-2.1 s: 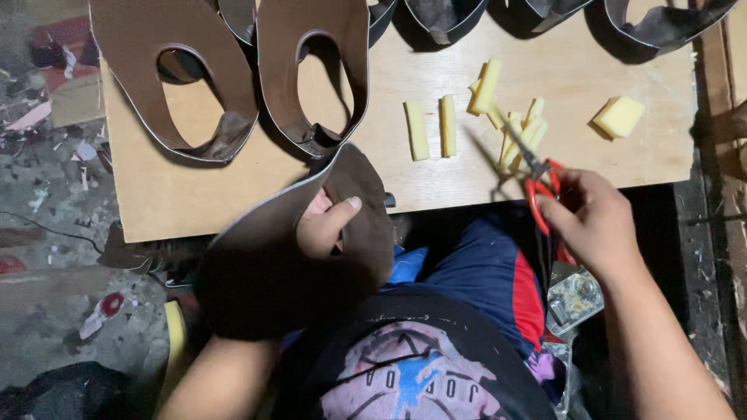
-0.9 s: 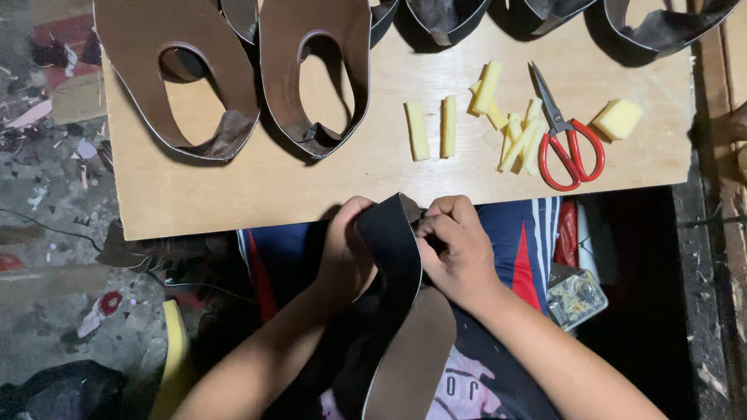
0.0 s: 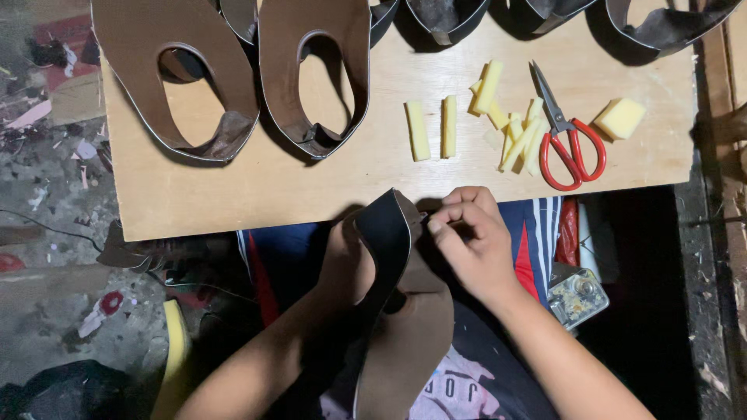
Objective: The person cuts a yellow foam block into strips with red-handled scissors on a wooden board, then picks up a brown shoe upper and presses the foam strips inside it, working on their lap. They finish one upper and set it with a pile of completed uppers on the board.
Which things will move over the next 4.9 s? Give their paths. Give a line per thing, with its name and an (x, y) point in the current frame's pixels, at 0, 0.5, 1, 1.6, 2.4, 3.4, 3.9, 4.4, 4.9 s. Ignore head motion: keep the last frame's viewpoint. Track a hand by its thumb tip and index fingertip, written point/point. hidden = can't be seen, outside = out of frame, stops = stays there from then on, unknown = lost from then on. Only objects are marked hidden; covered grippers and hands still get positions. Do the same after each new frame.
brown and black shoe upper: (399, 303) (399, 307) (397, 307) (405, 287) (479, 168) (491, 177) (439, 156) (455, 172) (494, 150)
left hand: (381, 219)/(386, 224) (373, 230)/(390, 225) (392, 240)/(400, 228) (395, 222)/(407, 219) (414, 228)/(419, 197) (405, 199)/(392, 178) (393, 169)/(389, 158) (397, 185)/(398, 171) (400, 211)/(387, 146)
right hand: (434, 227)/(438, 223) (418, 245)/(425, 236) (412, 242)/(430, 211) (419, 232)/(420, 219) (456, 188)/(459, 180) (444, 182)/(436, 172) (430, 182)/(430, 177) (417, 180)/(416, 178) (444, 170)/(442, 165)

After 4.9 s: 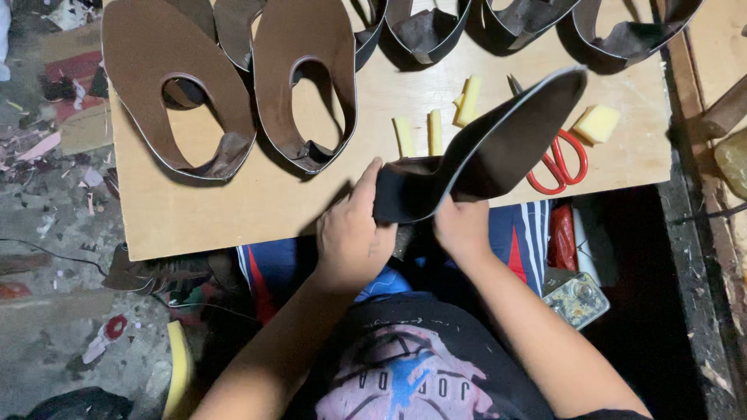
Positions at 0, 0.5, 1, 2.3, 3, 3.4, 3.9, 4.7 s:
brown and black shoe upper: (479, 157) (425, 127) (451, 170) (297, 274) (400, 302) (373, 285) (474, 161) (433, 150)
left hand: (392, 219)/(377, 158) (410, 227)/(416, 203) (436, 297)/(423, 286) (400, 218)/(417, 189) (397, 224)/(399, 212) (405, 244)/(404, 196) (371, 217)/(385, 180) (375, 198)/(377, 180)
right hand: (433, 179)/(432, 175) (507, 188)/(483, 168) (481, 236)/(446, 233) (453, 257)/(429, 244) (423, 236)/(429, 224) (418, 227)/(426, 223) (462, 198)/(463, 192) (434, 194)/(439, 179)

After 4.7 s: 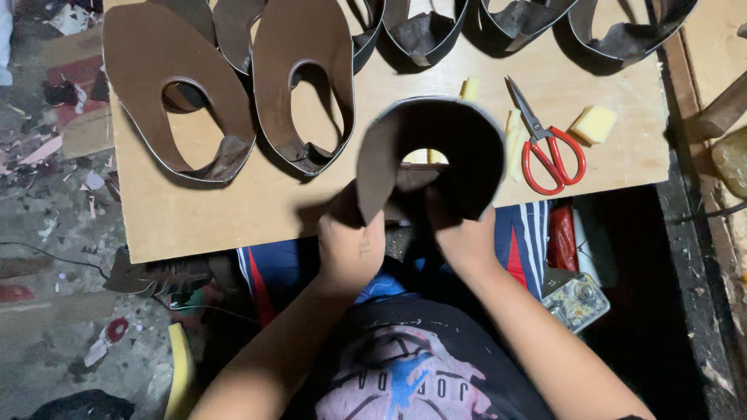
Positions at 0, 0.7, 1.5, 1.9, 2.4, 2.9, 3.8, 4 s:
brown and black shoe upper: (432, 152) (423, 141) (407, 163) (412, 162) outside (366, 136) (150, 204) (150, 204)
left hand: (374, 200)/(375, 181) (415, 256)/(405, 246) (377, 258)/(383, 221) (377, 262)/(370, 215) (331, 239)/(342, 216) (354, 228)/(338, 198) (109, 228)/(84, 226) (155, 139)/(129, 118)
right hand: (432, 196)/(438, 180) (477, 245)/(450, 190) (418, 270)/(414, 254) (397, 284)/(387, 260) (588, 282)/(616, 261) (418, 280)/(398, 258) (502, 228)/(506, 222) (499, 212)/(507, 198)

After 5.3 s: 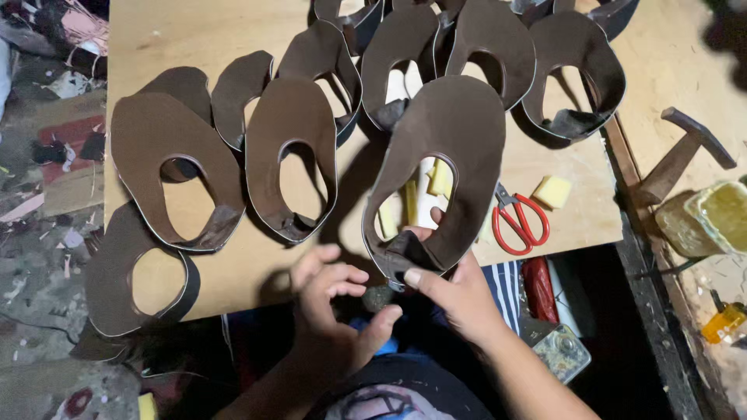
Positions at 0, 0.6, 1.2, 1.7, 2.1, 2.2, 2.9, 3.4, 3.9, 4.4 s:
red-handled scissors: (509, 204) (506, 204) (488, 229) (387, 270) (388, 267) (387, 267) (384, 269) (466, 257) (517, 198) (518, 198)
brown and black shoe upper: (438, 175) (348, 197) (336, 223) (436, 297) (435, 293) (436, 294) (438, 296) (276, 236) (295, 250) (384, 318)
left hand: (388, 301)/(355, 256) (345, 273)/(345, 248) (346, 265)/(305, 235) (350, 267)/(339, 263) (348, 265)/(340, 264) (353, 266)/(338, 263) (347, 272)/(337, 266) (323, 271)/(295, 243) (348, 306)/(320, 282) (349, 313)/(346, 291)
right hand: (414, 277)/(433, 214) (487, 235)/(502, 209) (494, 270)/(489, 251) (437, 343)/(434, 314) (435, 355)/(436, 335) (440, 349)/(439, 326) (444, 322)/(446, 292) (476, 286)/(483, 262) (509, 216)/(528, 204) (397, 270)/(389, 265)

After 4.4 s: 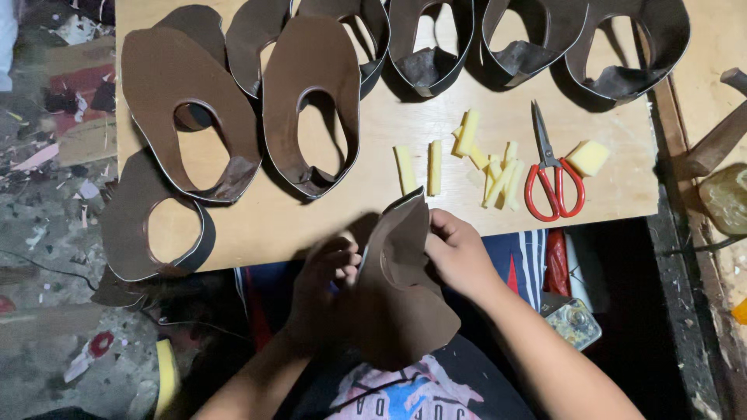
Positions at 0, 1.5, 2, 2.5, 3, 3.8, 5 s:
brown and black shoe upper: (399, 280) (359, 304) (323, 268) (329, 257) (330, 251) (343, 260) (355, 279)
yellow foam strip: (405, 169) (405, 169) (408, 164) (376, 217) (379, 203) (381, 219) (380, 233)
left hand: (364, 273)/(362, 251) (383, 264)/(379, 251) (361, 233)/(359, 209) (374, 225)/(365, 196) (369, 220)/(358, 194) (389, 234)/(374, 196) (385, 248)/(382, 249)
right hand: (415, 233)/(406, 228) (397, 248)/(405, 222) (404, 187)/(422, 170) (395, 227)/(401, 224) (402, 214)/(408, 212) (394, 232)/(399, 217) (398, 246)/(409, 237)

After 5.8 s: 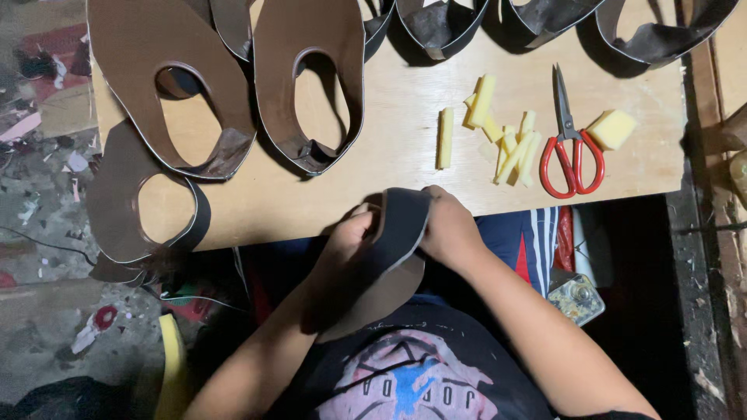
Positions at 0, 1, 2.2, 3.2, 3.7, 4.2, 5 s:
brown and black shoe upper: (376, 259) (334, 209) (397, 267) (353, 240) (371, 273) (370, 260) (385, 281)
left hand: (393, 233)/(403, 223) (377, 208)/(376, 211) (384, 224)/(403, 218) (399, 232)/(413, 213) (405, 243)/(418, 226) (396, 240)/(409, 206) (351, 208)/(368, 198)
right hand: (412, 225)/(416, 213) (395, 201)/(401, 190) (406, 223)/(404, 201) (406, 238)/(401, 218) (398, 233)/(404, 223) (407, 225)/(424, 205) (408, 233)/(420, 218)

